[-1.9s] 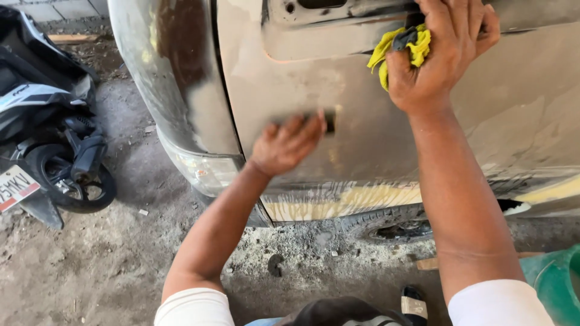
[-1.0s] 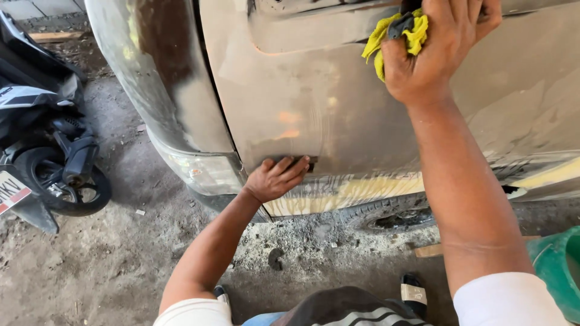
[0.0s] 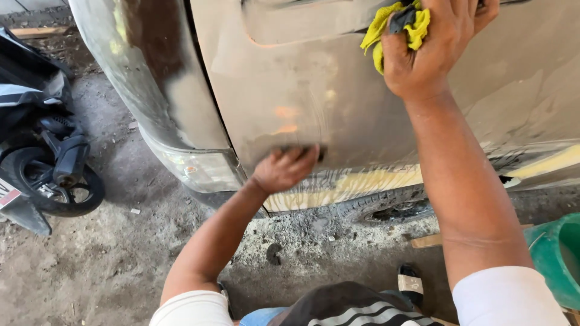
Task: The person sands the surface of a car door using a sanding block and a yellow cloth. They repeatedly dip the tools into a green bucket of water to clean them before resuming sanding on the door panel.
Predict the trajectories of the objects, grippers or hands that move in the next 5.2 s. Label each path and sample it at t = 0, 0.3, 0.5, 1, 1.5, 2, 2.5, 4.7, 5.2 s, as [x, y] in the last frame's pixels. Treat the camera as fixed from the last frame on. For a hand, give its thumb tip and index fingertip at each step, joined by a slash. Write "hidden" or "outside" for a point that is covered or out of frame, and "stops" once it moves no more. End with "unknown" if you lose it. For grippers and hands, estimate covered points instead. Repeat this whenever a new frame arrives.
black sanding block: [308, 153] [319, 111] [326, 105] [316, 66] [327, 62] [329, 109] [308, 161] [269, 172] [271, 160]
yellow cloth with grey patch: [394, 30] [389, 36] [391, 36] [389, 37] [392, 34] [394, 42] [392, 33] hidden hidden
left hand: [301, 160]/[308, 152] [308, 122]/[319, 110] [318, 118]/[325, 107] [311, 101]/[318, 80] [324, 95]/[334, 80] [323, 123]/[330, 114] [306, 166]/[316, 162] [264, 181]/[268, 175] [271, 170]/[275, 163]

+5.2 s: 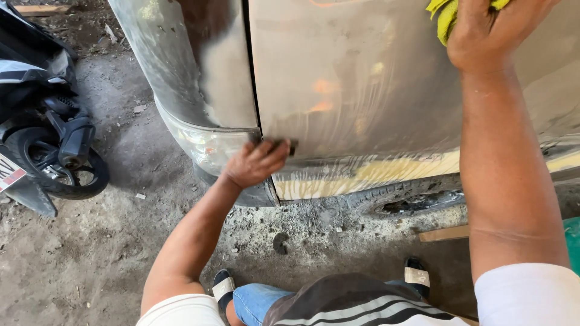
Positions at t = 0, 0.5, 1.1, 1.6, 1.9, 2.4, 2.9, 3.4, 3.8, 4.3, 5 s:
black sanding block: [280, 148] [284, 135] [263, 169] [241, 184] [230, 188] [250, 177] [288, 185] [294, 178] [300, 166] [318, 63] [283, 133]
yellow cloth with grey patch: hidden [465, 11] [298, 97] [246, 86] [271, 104] [299, 125] [312, 196] [314, 197] [304, 203] [273, 106] [215, 70]
left hand: [279, 157]/[284, 151] [281, 142]/[287, 134] [266, 174]/[259, 168] [251, 188]/[236, 184] [236, 191]/[229, 187] [253, 180]/[247, 177] [291, 191]/[279, 177] [297, 195]/[278, 171] [303, 197]/[302, 183] [270, 112]/[269, 100] [217, 72]/[194, 54]

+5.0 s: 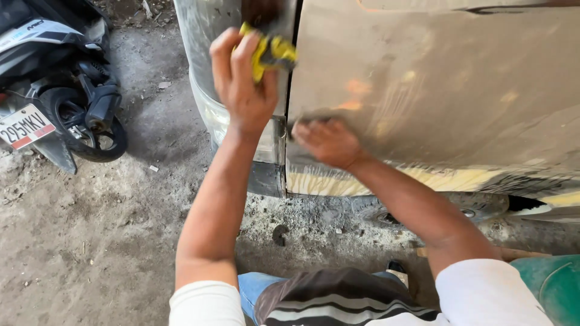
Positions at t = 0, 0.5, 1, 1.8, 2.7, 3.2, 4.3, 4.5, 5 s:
black sanding block: [311, 127] [304, 148] [305, 146] [306, 152] [304, 147] [303, 151] [313, 93] [310, 156] [307, 147]
yellow cloth with grey patch: [267, 53] [315, 22] [314, 25] [313, 27] [314, 26] [311, 30] stops
left hand: [268, 56]/[253, 34] [315, 30]/outside [312, 31]/outside [318, 31]/[309, 6] [318, 30]/[308, 5] [316, 32]/[307, 8] [321, 38]/[308, 15] [319, 38]/[308, 14] [315, 37]/[306, 12]
right hand: [295, 157]/[299, 129] [303, 155]/[299, 147] [306, 161]/[297, 152] [305, 164]/[299, 154] [301, 160]/[297, 152] [298, 161]/[297, 156] [314, 108]/[310, 94] [311, 167]/[305, 158] [307, 158]/[299, 150]

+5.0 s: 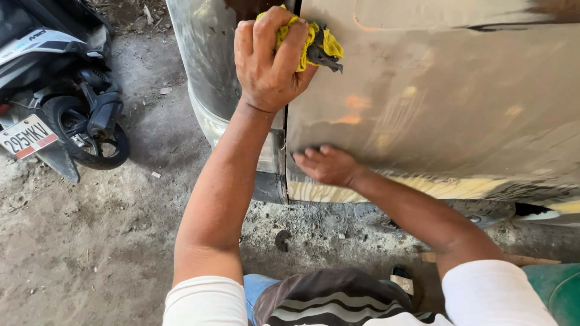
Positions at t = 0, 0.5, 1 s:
black sanding block: [308, 153] [306, 139] [329, 99]
right hand: [308, 164]/[300, 156] [314, 153]/[300, 143] [331, 118]/[323, 104]

